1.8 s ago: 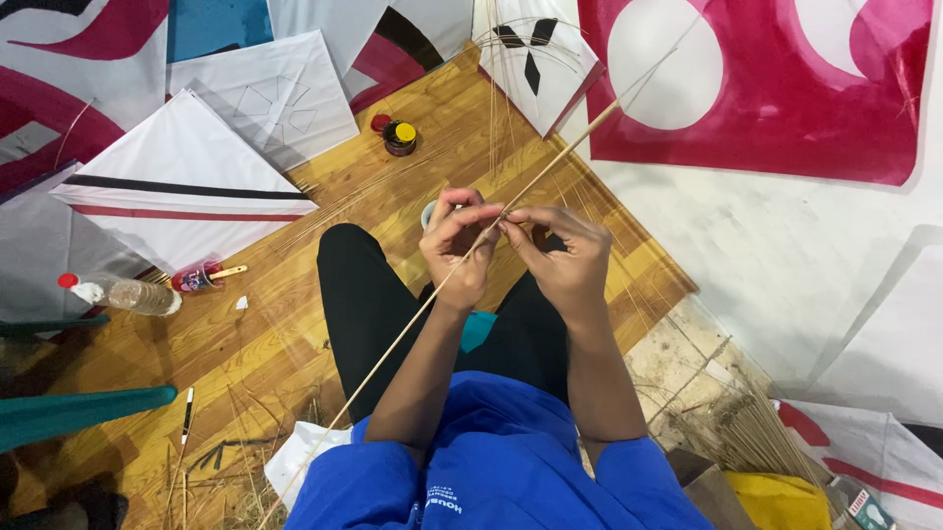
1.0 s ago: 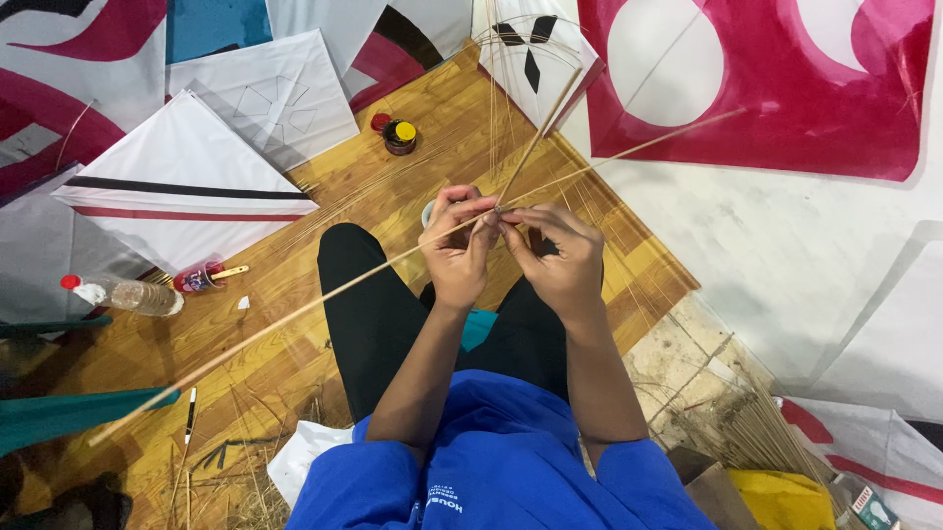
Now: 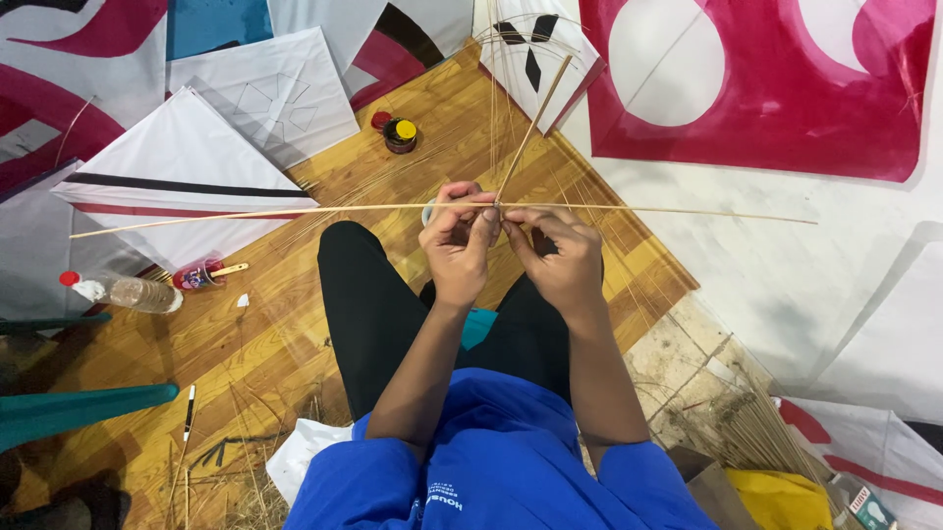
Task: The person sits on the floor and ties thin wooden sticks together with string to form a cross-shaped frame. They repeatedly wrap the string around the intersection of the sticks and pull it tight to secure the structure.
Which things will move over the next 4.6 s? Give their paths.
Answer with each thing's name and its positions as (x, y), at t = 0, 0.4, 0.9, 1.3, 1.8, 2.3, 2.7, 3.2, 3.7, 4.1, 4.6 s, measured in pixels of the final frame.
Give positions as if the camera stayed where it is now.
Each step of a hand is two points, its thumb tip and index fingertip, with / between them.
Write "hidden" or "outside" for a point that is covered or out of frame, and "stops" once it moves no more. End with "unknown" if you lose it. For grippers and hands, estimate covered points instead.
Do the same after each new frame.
right hand: (505, 218)/(507, 216) (504, 223)/(504, 225) (499, 233)/(502, 217) (505, 216)/(500, 200) (505, 209)/(507, 191) (507, 203)/(506, 200) (502, 221)/(501, 221) (509, 189)/(518, 187) (508, 192)/(511, 192) (515, 190)/(518, 201) (488, 205)/(498, 196)

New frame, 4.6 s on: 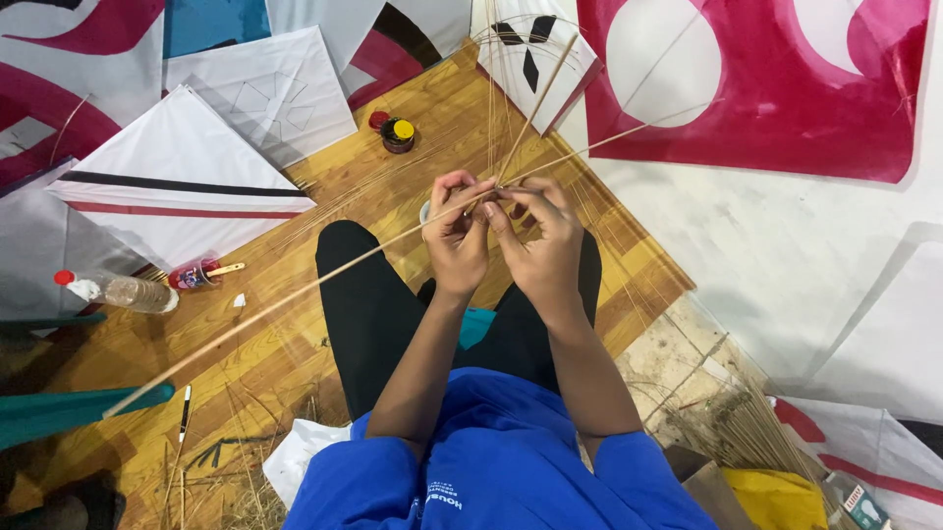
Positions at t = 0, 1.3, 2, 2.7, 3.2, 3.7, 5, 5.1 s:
cross-shaped bamboo stick kite frame: (498, 187) (465, 173) (459, 164) (471, 159) (474, 163) (474, 167) (488, 171) (485, 171)
left hand: (489, 196)/(492, 179) (460, 180)/(462, 155) (457, 169)/(460, 139) (468, 168)/(468, 138) (474, 174)/(472, 144) (473, 174)/(473, 147) (489, 176)/(489, 162) (489, 177)/(488, 162)
right hand: (490, 203)/(499, 195) (469, 228)/(470, 221) (462, 219)/(460, 213) (470, 209)/(477, 192) (474, 199)/(476, 192) (483, 206)/(479, 208) (496, 207)/(490, 189) (490, 202)/(484, 186)

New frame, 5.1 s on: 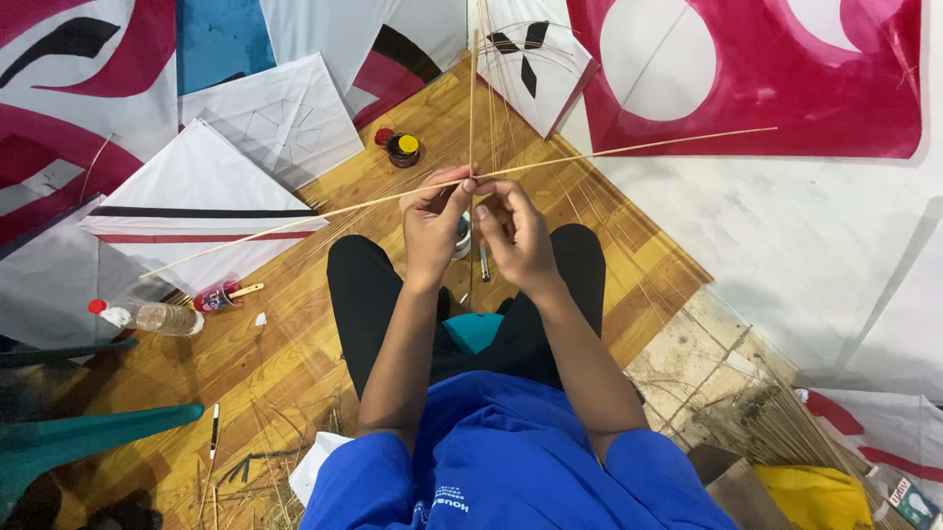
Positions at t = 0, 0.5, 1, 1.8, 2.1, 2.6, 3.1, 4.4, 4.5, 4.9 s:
cross-shaped bamboo stick kite frame: (473, 178) (469, 178) (469, 169) (464, 168) (428, 136) (440, 98) (407, 75) (245, 121) (250, 118) (259, 119)
left hand: (477, 183)/(476, 169) (465, 180)/(469, 166) (466, 173)/(466, 157) (466, 172)/(468, 168) (427, 140)/(430, 131) (441, 109)/(438, 89) (410, 84)/(406, 63) (246, 122)/(248, 122) (250, 122)/(254, 122) (259, 123)/(264, 120)
right hand: (479, 208)/(473, 192) (489, 199)/(467, 198) (494, 202)/(470, 198) (483, 220)/(464, 212) (440, 286)/(420, 286) (546, 211)/(543, 174) (587, 150)/(591, 156) (700, 81)/(713, 66) (709, 80)/(718, 69) (713, 111)/(730, 95)

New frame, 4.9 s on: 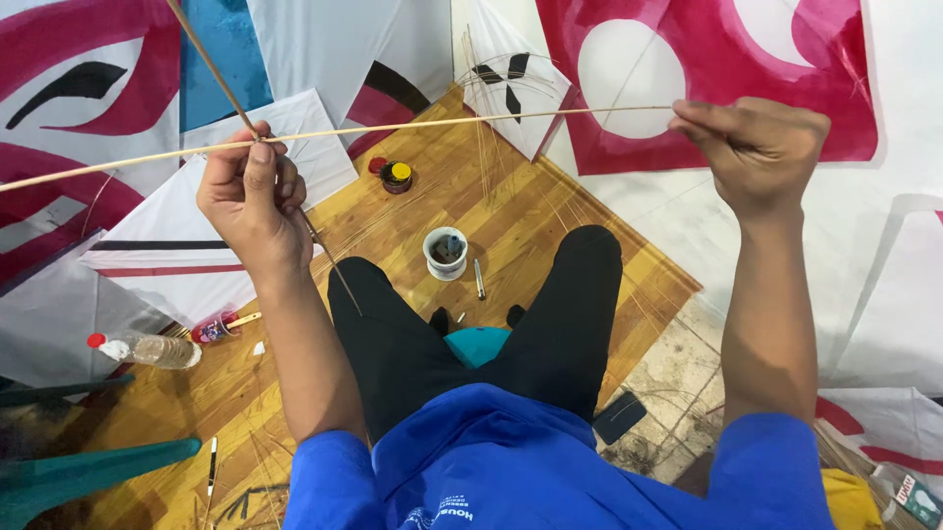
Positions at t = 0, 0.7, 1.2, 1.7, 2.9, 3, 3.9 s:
cross-shaped bamboo stick kite frame: (261, 141) (265, 140) (257, 96) (211, 162) (218, 117) stops
left hand: (261, 146)/(264, 144) (268, 146)/(265, 135) (321, 228)/(284, 253) (616, 138)/(631, 119) (604, 127)/(605, 128) (610, 124)/(609, 128) (613, 122)/(612, 122)
right hand: (672, 121)/(685, 106) (658, 97)/(663, 86) (650, 110)/(654, 105) (627, 134)/(629, 133) (644, 133)/(653, 130) (666, 123)/(667, 131) (661, 122)/(659, 125)

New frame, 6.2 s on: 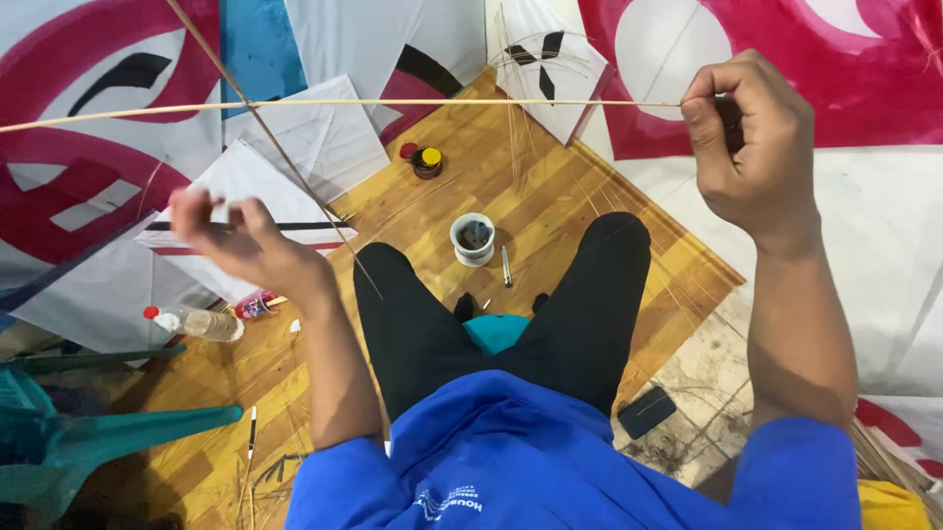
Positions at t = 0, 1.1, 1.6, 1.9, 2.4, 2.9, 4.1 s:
cross-shaped bamboo stick kite frame: (249, 105) (363, 53) (373, 59) (379, 66) (383, 78) (386, 81) (429, 2)
left hand: (250, 204)/(206, 197) (355, 57)/(369, 53) (366, 59)/(381, 57) (369, 67)/(387, 64) (368, 76)/(372, 83) (369, 79)/(373, 85) (426, 21)/outside
right hand: (689, 92)/(694, 106) (736, 96)/(798, 47) (761, 112)/(776, 86) (766, 112)/(761, 110) (755, 122)/(744, 129) (744, 108)/(734, 94) (862, 64)/(931, 17)

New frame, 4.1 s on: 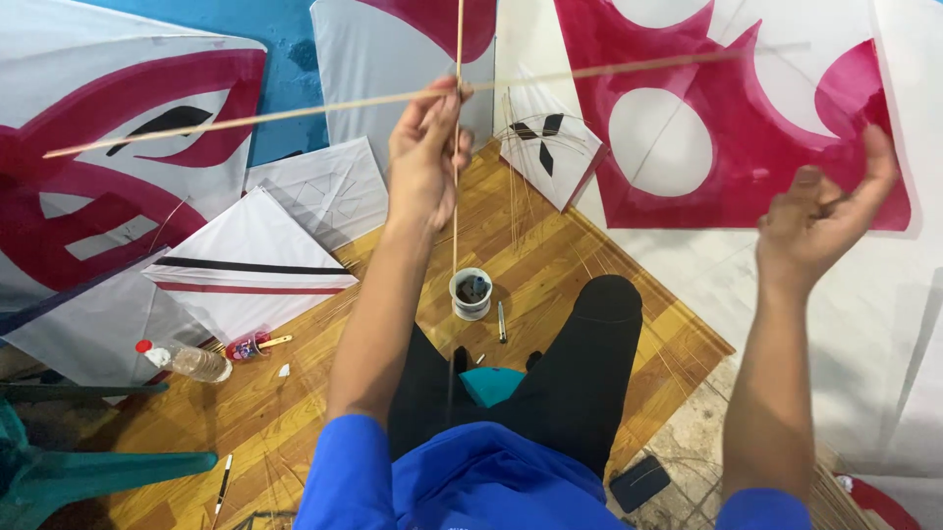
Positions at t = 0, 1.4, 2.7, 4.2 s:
cross-shaped bamboo stick kite frame: (457, 90) (452, 33) (511, 46) (428, 30)
left hand: (454, 104)/(453, 85) (450, 36)/(442, 26) (477, 39)/(473, 28) (425, 36)/(424, 21)
right hand: (816, 163)/(867, 131) (566, 508)/(545, 404) (567, 461)/(558, 416) (520, 391)/(497, 367)

